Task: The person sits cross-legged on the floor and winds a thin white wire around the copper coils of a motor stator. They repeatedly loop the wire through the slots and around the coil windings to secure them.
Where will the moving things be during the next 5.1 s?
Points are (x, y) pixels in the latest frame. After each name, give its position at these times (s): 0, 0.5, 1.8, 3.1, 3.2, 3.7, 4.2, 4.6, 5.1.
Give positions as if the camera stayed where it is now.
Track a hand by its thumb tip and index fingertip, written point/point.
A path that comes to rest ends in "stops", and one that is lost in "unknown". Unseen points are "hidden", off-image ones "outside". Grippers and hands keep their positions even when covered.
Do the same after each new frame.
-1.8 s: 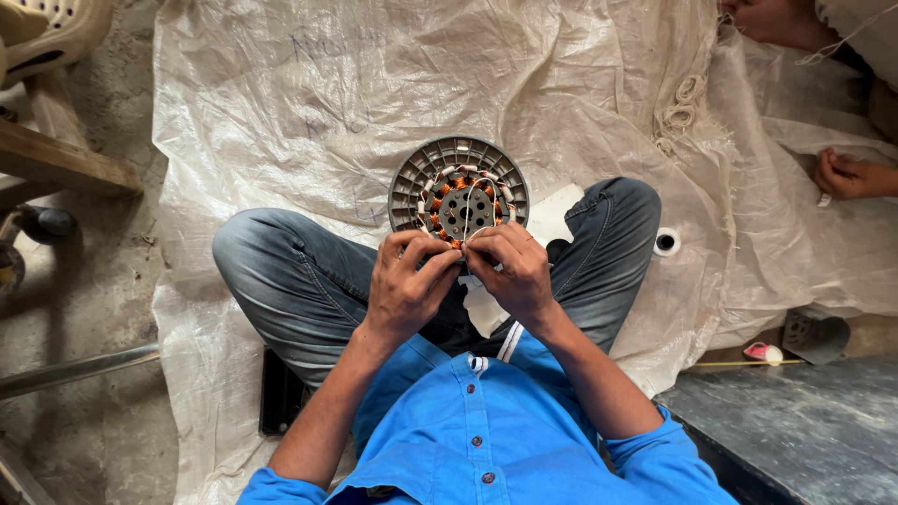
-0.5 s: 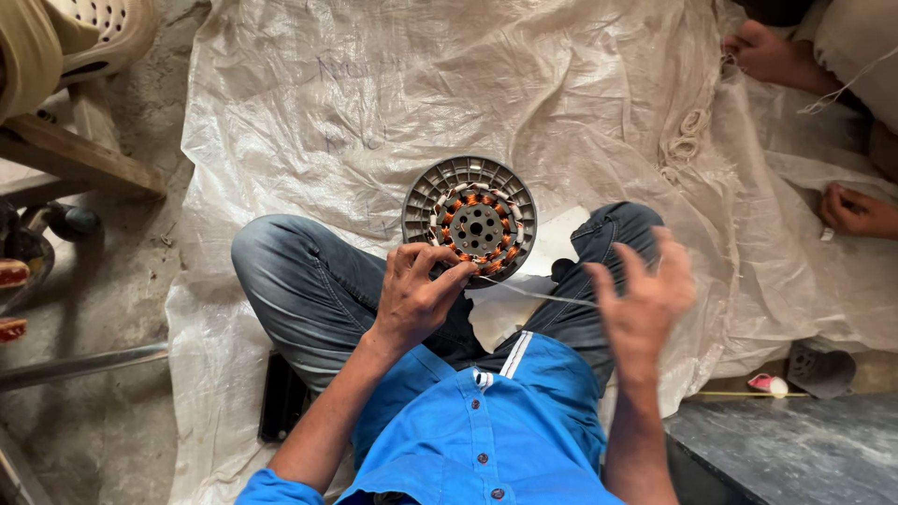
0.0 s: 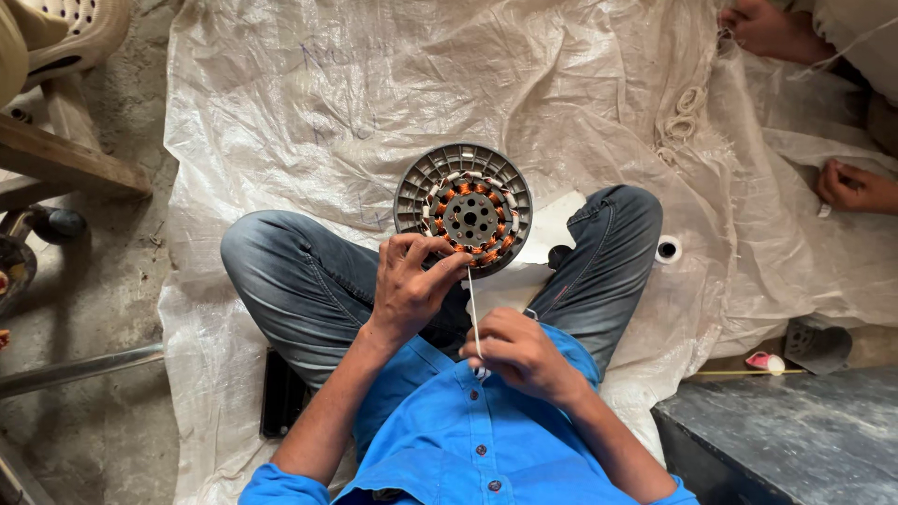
thin white wire: (474, 316) (475, 300) (487, 341) (463, 317) (466, 319) (473, 329) (472, 318) (453, 306) (456, 302)
left hand: (465, 277)/(467, 257) (468, 270)/(468, 260) (483, 334)/(488, 314) (473, 320)/(468, 299) (477, 324)/(474, 300) (468, 318)/(475, 316) (456, 302)/(468, 301) (444, 293)/(452, 291) (452, 297)/(454, 289)
right hand: (469, 365)/(470, 351) (479, 377)/(474, 367) (488, 373)/(496, 361) (511, 303)/(504, 293) (494, 311)/(489, 300) (492, 316)/(491, 300) (504, 297)/(506, 287) (492, 254)/(492, 248) (479, 243)/(478, 239)

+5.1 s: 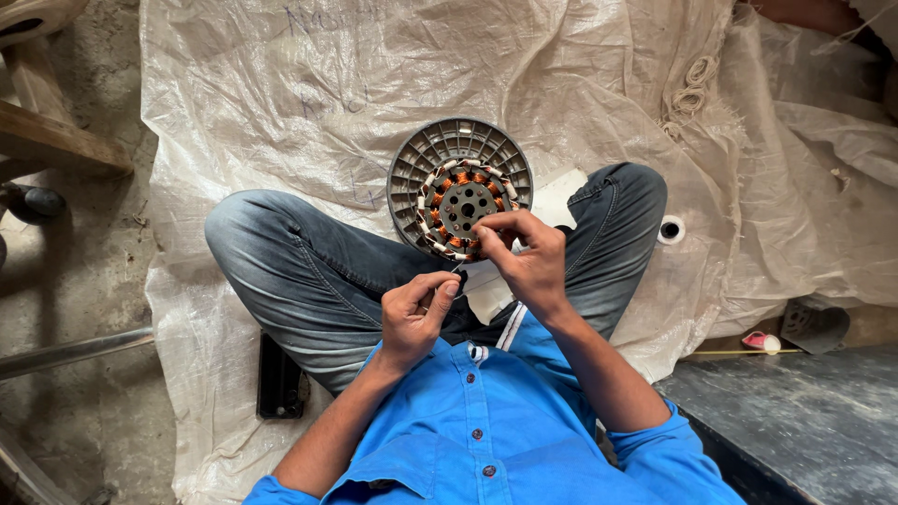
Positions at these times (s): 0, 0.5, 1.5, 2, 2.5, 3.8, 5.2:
thin white wire: (457, 290) (463, 268) (458, 301) (458, 305) (475, 273) (449, 261) (475, 213)
motor stator with copper coils: (467, 210) (468, 208) (472, 212) (472, 212) (480, 225) (469, 205) (463, 204)
left hand: (453, 285)/(455, 276) (459, 270)/(465, 256) (492, 340)/(489, 320) (479, 317)/(491, 318) (481, 280)/(473, 250) (430, 263)/(452, 283) (450, 260)/(452, 247)
right hand: (482, 229)/(481, 224) (473, 238)/(474, 224) (490, 364)/(461, 353) (520, 298)/(510, 290) (547, 292)/(528, 279) (449, 275)/(448, 263) (465, 254)/(473, 247)

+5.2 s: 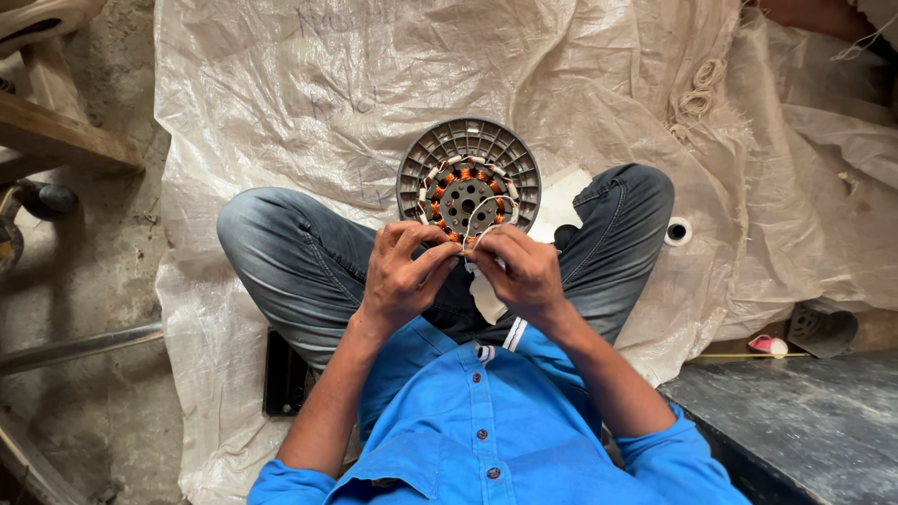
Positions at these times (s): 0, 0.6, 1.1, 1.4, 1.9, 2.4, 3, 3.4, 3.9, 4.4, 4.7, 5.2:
thin white wire: (480, 213) (479, 210) (483, 218) (534, 274) (511, 261) (476, 296) (472, 288) (471, 307) (493, 334) (460, 307) (455, 309) (465, 308)
left hand: (454, 260)/(457, 247) (456, 260)/(457, 246) (454, 261)/(462, 245) (454, 261)/(460, 246) (453, 265)/(460, 250) (462, 263)/(461, 249) (464, 261)/(461, 251) (461, 290)/(475, 270) (496, 365)/(486, 337) (486, 324)/(480, 303) (470, 319)/(468, 315) (451, 309)/(453, 312)
right hand: (469, 254)/(477, 247) (464, 236)/(473, 229) (501, 257)/(509, 250) (619, 307)/(614, 297) (543, 276)/(558, 248) (474, 329)/(469, 319) (470, 330)/(470, 339) (458, 347)/(458, 337) (583, 295)/(575, 273) (487, 309)/(485, 285) (498, 324)/(497, 309) (511, 282)/(521, 277)

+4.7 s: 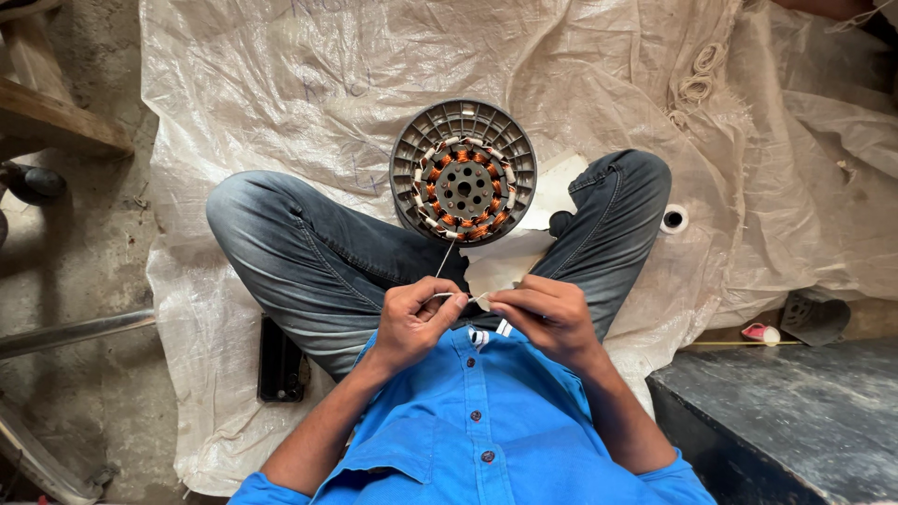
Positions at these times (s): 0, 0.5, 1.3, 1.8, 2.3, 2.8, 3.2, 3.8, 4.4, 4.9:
thin white wire: (449, 293) (459, 292) (452, 286) (444, 268) (446, 268) (443, 267) (452, 244) (448, 258) (460, 271) (468, 260)
left hand: (464, 303)/(462, 299) (445, 293)/(447, 296) (450, 299)/(447, 291) (439, 279)/(433, 264) (438, 280)/(432, 269) (436, 277)/(430, 266) (445, 249)/(444, 238) (455, 288)/(454, 284) (462, 319)/(465, 310) (453, 305)/(475, 299)
right hand: (493, 308)/(492, 293) (506, 265)/(516, 260) (474, 214)/(479, 213) (469, 197)/(472, 196) (465, 201)/(472, 199) (458, 208)/(466, 200) (453, 215)/(460, 203) (465, 226)/(468, 199) (478, 293)/(469, 284) (500, 291)/(498, 276)

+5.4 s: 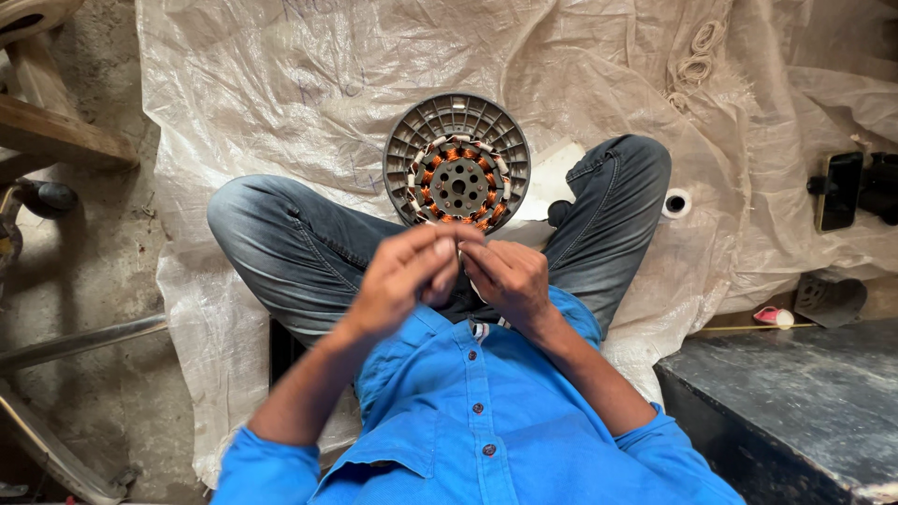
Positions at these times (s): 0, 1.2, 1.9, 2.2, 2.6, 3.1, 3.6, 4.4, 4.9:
thin white wire: (459, 252) (462, 204) (465, 204) (471, 224) (535, 342) (550, 278) (571, 251) (471, 285) (463, 261)
left hand: (445, 248)/(476, 239) (453, 248)/(446, 234) (445, 249)/(459, 235) (456, 250)/(462, 233) (455, 248)/(459, 232) (456, 248)/(457, 233) stops
right hand: (463, 256)/(471, 252) (461, 229)/(464, 221) (469, 229)/(472, 221) (489, 294)/(491, 277) outside/(721, 474) (629, 273)/(641, 282) (671, 210)/(706, 216) (463, 313)/(469, 297) (480, 289)/(485, 308)

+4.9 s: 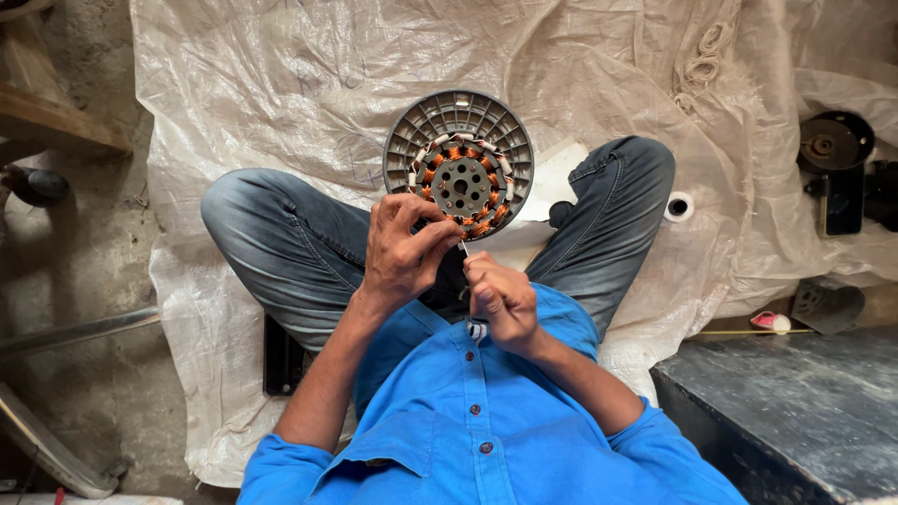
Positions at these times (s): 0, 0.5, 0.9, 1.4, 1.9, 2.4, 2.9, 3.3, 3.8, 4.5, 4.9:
thin white wire: (466, 258) (461, 250) (463, 252) (459, 256) (471, 283) (559, 284) (486, 293) (473, 281) (468, 279) (455, 255) (454, 256)
left hand: (458, 240)/(454, 229) (447, 236)/(447, 224) (447, 236)/(449, 225) (451, 241)/(456, 226) (498, 335)/(499, 320) (497, 316)/(492, 308) (489, 303)/(482, 282) (481, 290)/(482, 282) (472, 287)/(470, 283) stops
right hand: (483, 287)/(486, 305) (455, 307)/(464, 315) (444, 316)/(463, 312) (434, 322)/(443, 314) (535, 298)/(535, 286) (714, 241)/(715, 229) (562, 257)/(560, 252) (491, 274)/(489, 262) (499, 289)/(500, 275) (490, 232)/(498, 230) (485, 226)/(489, 225)

